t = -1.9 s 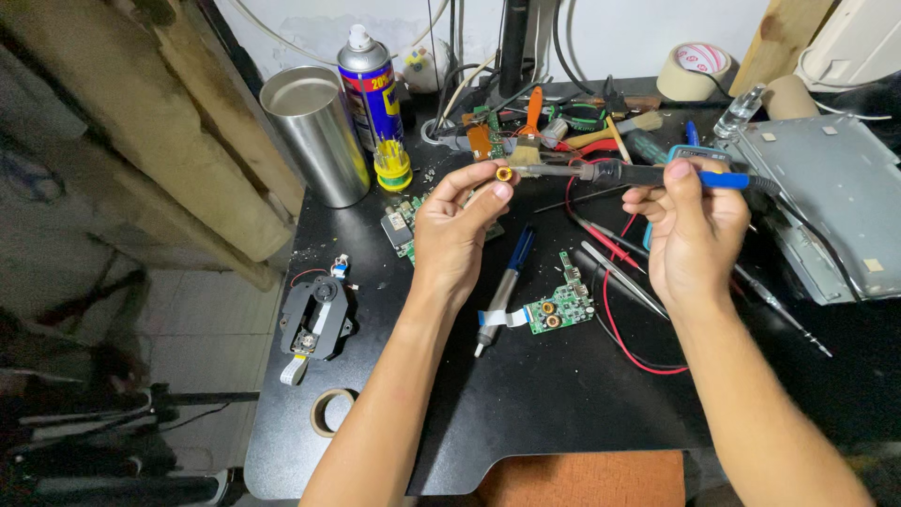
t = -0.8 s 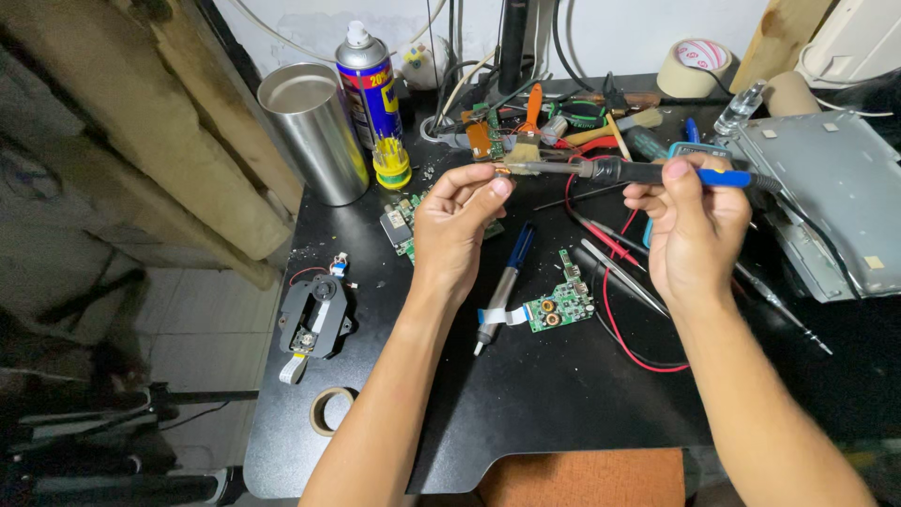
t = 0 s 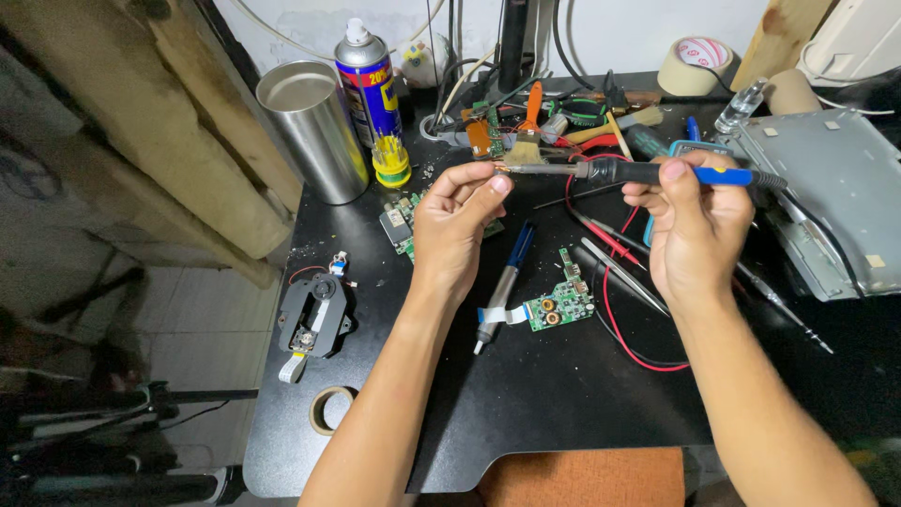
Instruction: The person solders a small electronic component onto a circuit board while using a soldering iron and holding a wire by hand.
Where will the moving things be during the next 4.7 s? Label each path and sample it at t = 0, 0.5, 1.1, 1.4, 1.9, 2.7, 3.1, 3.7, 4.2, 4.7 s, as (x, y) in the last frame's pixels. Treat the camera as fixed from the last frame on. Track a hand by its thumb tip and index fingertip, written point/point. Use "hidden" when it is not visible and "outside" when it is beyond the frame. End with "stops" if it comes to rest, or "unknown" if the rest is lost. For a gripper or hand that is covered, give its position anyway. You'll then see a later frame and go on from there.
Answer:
left hand: (499, 184)/(493, 167) (501, 185)/(488, 168) (499, 186)/(483, 170) (499, 185)/(482, 170) (483, 173)/(487, 159) stops
right hand: (674, 165)/(677, 161) (677, 165)/(676, 168) (658, 175)/(674, 171) (662, 173)/(675, 165) (677, 169)/(687, 160) (668, 172)/(674, 170) (667, 171)/(672, 170) (677, 168)/(681, 161) (669, 168)/(671, 164) (667, 168)/(669, 165)

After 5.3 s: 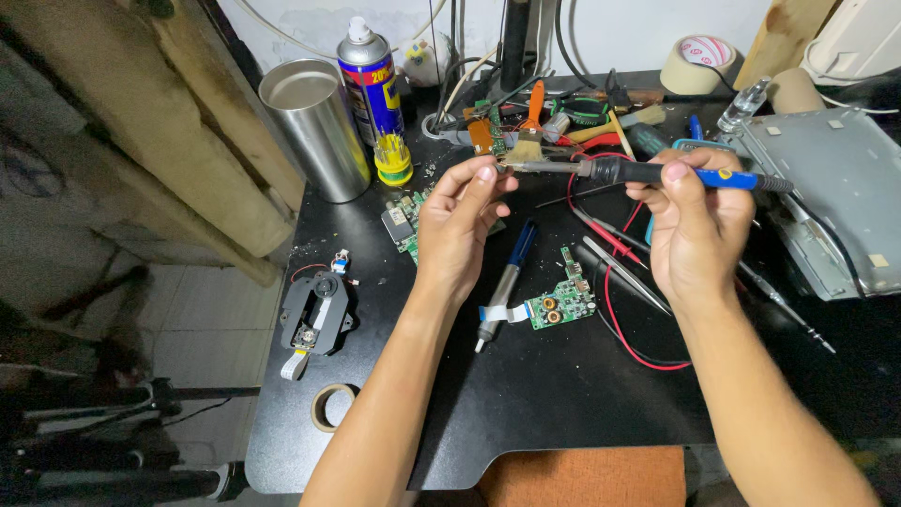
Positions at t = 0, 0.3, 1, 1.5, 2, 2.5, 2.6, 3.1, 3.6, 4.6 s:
blue and black soldering iron: (643, 172) (643, 174) (651, 169) (646, 172) (644, 170) (658, 164) (663, 159) (706, 142) outside outside
small copper ring inductor: (501, 168) (503, 169) (499, 167) (503, 168) (506, 169) (505, 169) (507, 169) (534, 176) (872, 198) outside
left hand: (486, 173)/(495, 160) (487, 173)/(494, 161) (483, 172)/(491, 158) (484, 170)/(500, 165) (489, 172)/(503, 166) (496, 177)/(498, 163) (500, 181)/(499, 165) (529, 191)/(531, 161) (860, 207)/(858, 184) outside
right hand: (675, 168)/(682, 162) (675, 169)/(678, 170) (682, 165)/(690, 158) (677, 167)/(682, 167) (674, 166)/(681, 160) (690, 159)/(697, 158) (698, 157)/(705, 150) (747, 143)/(751, 137) outside outside

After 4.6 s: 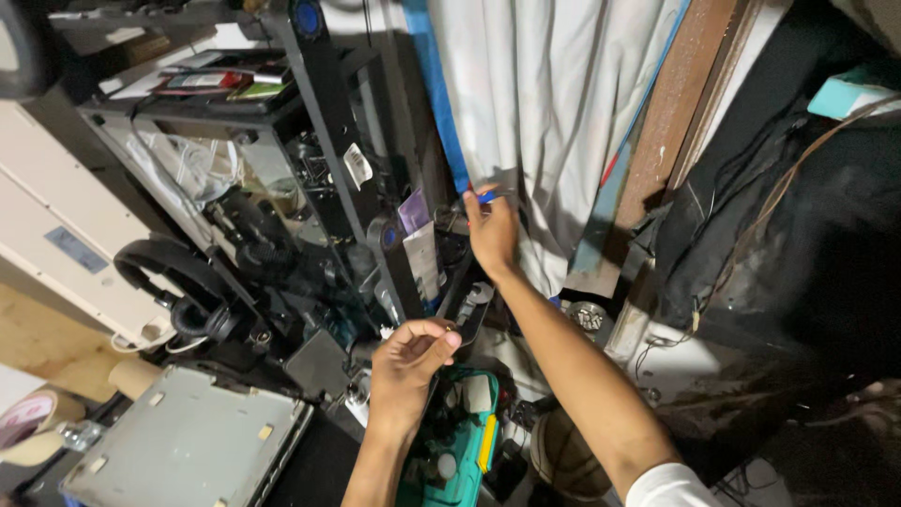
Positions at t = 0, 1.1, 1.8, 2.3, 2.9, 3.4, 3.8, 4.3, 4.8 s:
small copper ring inductor: (449, 330) hidden hidden outside outside outside outside outside outside
left hand: (453, 338)/(448, 333) (436, 356)/(431, 341) outside outside outside outside outside outside outside
right hand: (467, 195)/(476, 198) (458, 235)/(459, 232) outside outside outside outside outside outside outside

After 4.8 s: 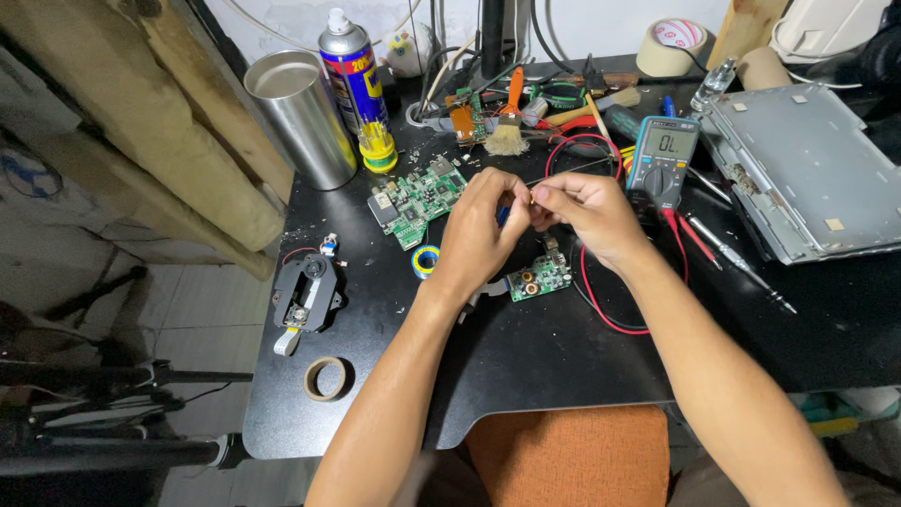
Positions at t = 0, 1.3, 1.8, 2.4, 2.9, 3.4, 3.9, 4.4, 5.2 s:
small copper ring inductor: (532, 197) (561, 163) (523, 158) stops
small green circuit board with ribbon cable: (541, 276) (500, 181) (499, 162) stops
left hand: (525, 202)/(518, 196) (496, 179)/(498, 177) (492, 175)/(502, 162) (489, 171)/(509, 161) (486, 172)/(507, 165) (489, 174)/(512, 169) (490, 175)/(499, 163) stops
right hand: (544, 194)/(532, 198) (566, 177)/(565, 152) (532, 170)/(527, 155) stops

